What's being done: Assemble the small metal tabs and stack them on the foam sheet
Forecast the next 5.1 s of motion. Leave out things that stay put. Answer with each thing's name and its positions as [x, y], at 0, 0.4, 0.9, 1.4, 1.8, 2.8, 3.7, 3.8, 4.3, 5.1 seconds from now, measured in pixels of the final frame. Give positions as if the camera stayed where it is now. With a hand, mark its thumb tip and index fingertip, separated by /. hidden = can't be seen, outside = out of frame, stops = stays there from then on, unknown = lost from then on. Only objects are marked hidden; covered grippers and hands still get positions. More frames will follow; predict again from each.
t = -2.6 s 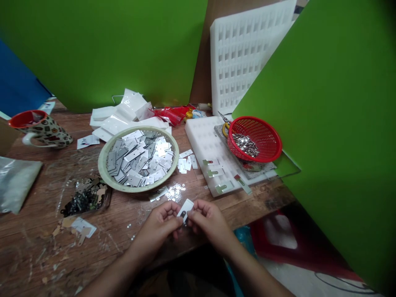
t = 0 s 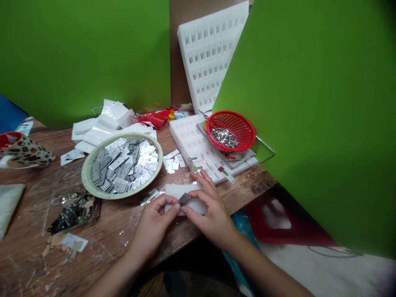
metal tab with dark clip: [184, 200] [185, 206] [180, 203] [176, 199] [181, 197] [184, 188] [182, 192] [183, 193] [181, 191] [177, 189]
small white foam sheet: [184, 198] [177, 201] [194, 224] [187, 227] [195, 226] [204, 206] [197, 213] [198, 213] [198, 208] [193, 204]
shiny metal tab with clip: [226, 174] [226, 174] [226, 174] [226, 174] [226, 174] [227, 173] [192, 201] [192, 201] [189, 199] [185, 195]
left hand: [179, 204]/[178, 207] [179, 209]/[177, 209] [182, 218]/[187, 204] [182, 208]/[182, 209] [184, 204]/[183, 207] [190, 197]/[190, 193] [189, 204]/[188, 197] [189, 207]/[188, 199] [188, 203]/[187, 195] [184, 204]/[183, 191]
right hand: [189, 207]/[188, 200] [186, 207]/[187, 211] [181, 200]/[183, 202] [178, 203]/[181, 190] [181, 193]/[183, 191] [227, 171]/[233, 180] [191, 202]/[192, 185] [191, 204]/[194, 185] [210, 174]/[210, 174] [213, 179]/[213, 179]

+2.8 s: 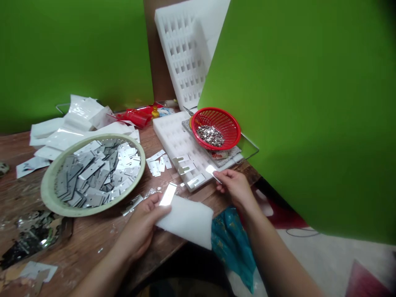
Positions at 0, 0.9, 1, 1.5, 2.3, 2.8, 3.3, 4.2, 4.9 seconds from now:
metal tab with dark clip: [168, 196] [166, 201] [167, 201] [165, 199] [160, 197] [158, 195] [156, 196] stops
small white foam sheet: [187, 220] [185, 231] [186, 230] [183, 224] [180, 219] [177, 218] [175, 220] [175, 220] [175, 216]
shiny metal tab with clip: [213, 173] [177, 208] [177, 209] [174, 206] [170, 202] [168, 201] stops
metal tab with greenish clip: [194, 183] [194, 183] [194, 183] [194, 183] [196, 183] [183, 213] [177, 214] [199, 181] [197, 184]
left hand: [174, 205]/[175, 199] [174, 214]/[173, 205] [174, 216]/[173, 207] [173, 213]/[172, 202] [168, 214]/[168, 198] [168, 208]/[166, 197] [168, 210]/[164, 197] [167, 213]/[164, 199] [166, 214]/[163, 198]
right hand: [213, 172]/[219, 180] [176, 211]/[177, 191] [177, 212]/[179, 191] [195, 177]/[196, 177] [200, 182]/[199, 182] [189, 209]/[184, 211] [184, 214]/[177, 213] [202, 181]/[201, 179] [200, 182]/[198, 181]

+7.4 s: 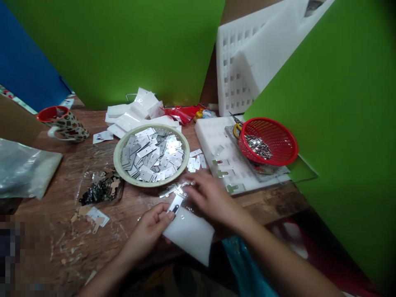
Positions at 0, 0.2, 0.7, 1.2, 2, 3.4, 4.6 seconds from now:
metal tab with dark clip: [175, 205] [180, 205] [190, 198] [188, 216] [165, 227] [151, 222] [145, 219]
small white foam sheet: [189, 234] [192, 230] [166, 230] [129, 205] [140, 209] stops
left hand: [178, 213]/[180, 212] [182, 219]/[180, 210] [153, 230]/[147, 210] [118, 213]/[109, 206] [149, 226]/[151, 222] [154, 222]/[150, 224] [148, 223]/[146, 225]
right hand: [192, 182]/[187, 177] [182, 199]/[185, 201] [202, 205]/[194, 198] [202, 228]/[195, 222] [176, 245]/[167, 239] [162, 219]/[158, 222] [155, 224]/[149, 220]

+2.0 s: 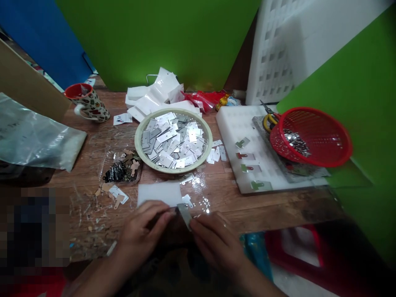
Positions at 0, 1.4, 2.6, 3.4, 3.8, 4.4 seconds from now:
metal tab with dark clip: [185, 214] [170, 208] [165, 204] [156, 206] [144, 195] hidden
small white foam sheet: [159, 196] [159, 196] [159, 196] [159, 196] [143, 197] [137, 207]
left hand: [168, 211]/[170, 207] [174, 208]/[169, 209] [168, 208]/[165, 209] [160, 208]/[154, 213] [141, 210]/[137, 197] [141, 213]/[140, 189]
right hand: [196, 234]/[188, 227] [182, 206]/[178, 208] [175, 210]/[169, 205] [160, 210]/[163, 209] [149, 194]/[147, 196] [145, 207]/[140, 198]

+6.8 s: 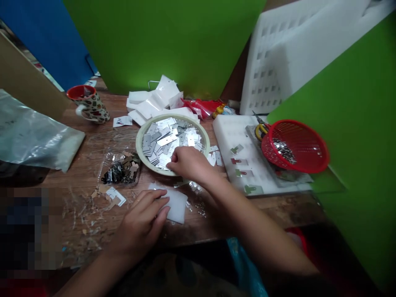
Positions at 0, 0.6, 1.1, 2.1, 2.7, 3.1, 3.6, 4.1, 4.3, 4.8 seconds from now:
silver metal tab: hidden [176, 153] [180, 198] [186, 216] [186, 205] [187, 208] [187, 208] [184, 213] [179, 214] [156, 215]
left hand: [165, 208]/[171, 201] [162, 193]/[166, 183] [178, 194]/[179, 192] [184, 216]/[185, 217] [185, 209]/[187, 207] [188, 213]/[193, 208] [186, 211]/[189, 215] [190, 214]/[191, 220] [179, 217]/[182, 222] [154, 220]/[161, 221]
right hand: [170, 165]/[174, 164] [181, 157]/[182, 154] [192, 189]/[195, 186] [208, 195]/[205, 197] [210, 207]/[208, 210] [201, 209]/[199, 212] [198, 206]/[197, 210] [190, 210]/[191, 210] [181, 214]/[182, 208] [160, 215]/[158, 209]

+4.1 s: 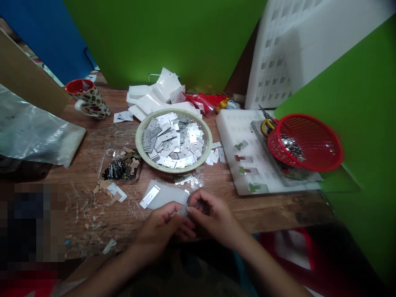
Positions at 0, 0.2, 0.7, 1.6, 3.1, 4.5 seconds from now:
silver metal tab: [184, 211] [179, 212] [156, 212] [154, 203] [158, 198] [158, 198]
left hand: [190, 212]/[191, 218] [179, 215]/[182, 219] [154, 218]/[161, 219] [140, 213]/[147, 204] [143, 212]/[154, 198] [183, 206]/[182, 204]
right hand: [190, 208]/[192, 208] [181, 212]/[182, 206] [160, 212]/[157, 207] [160, 198]/[154, 197] [174, 152]/[168, 145] [200, 202]/[199, 205]

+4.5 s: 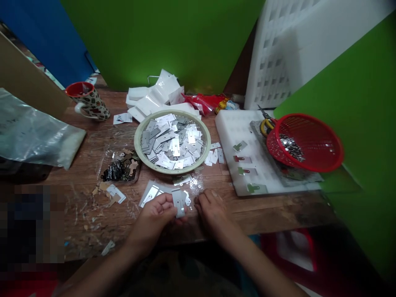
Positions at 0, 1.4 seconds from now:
left hand: [181, 207]/[181, 205] [183, 216]/[185, 215]
right hand: [199, 203]/[197, 206] [186, 214]/[180, 211]

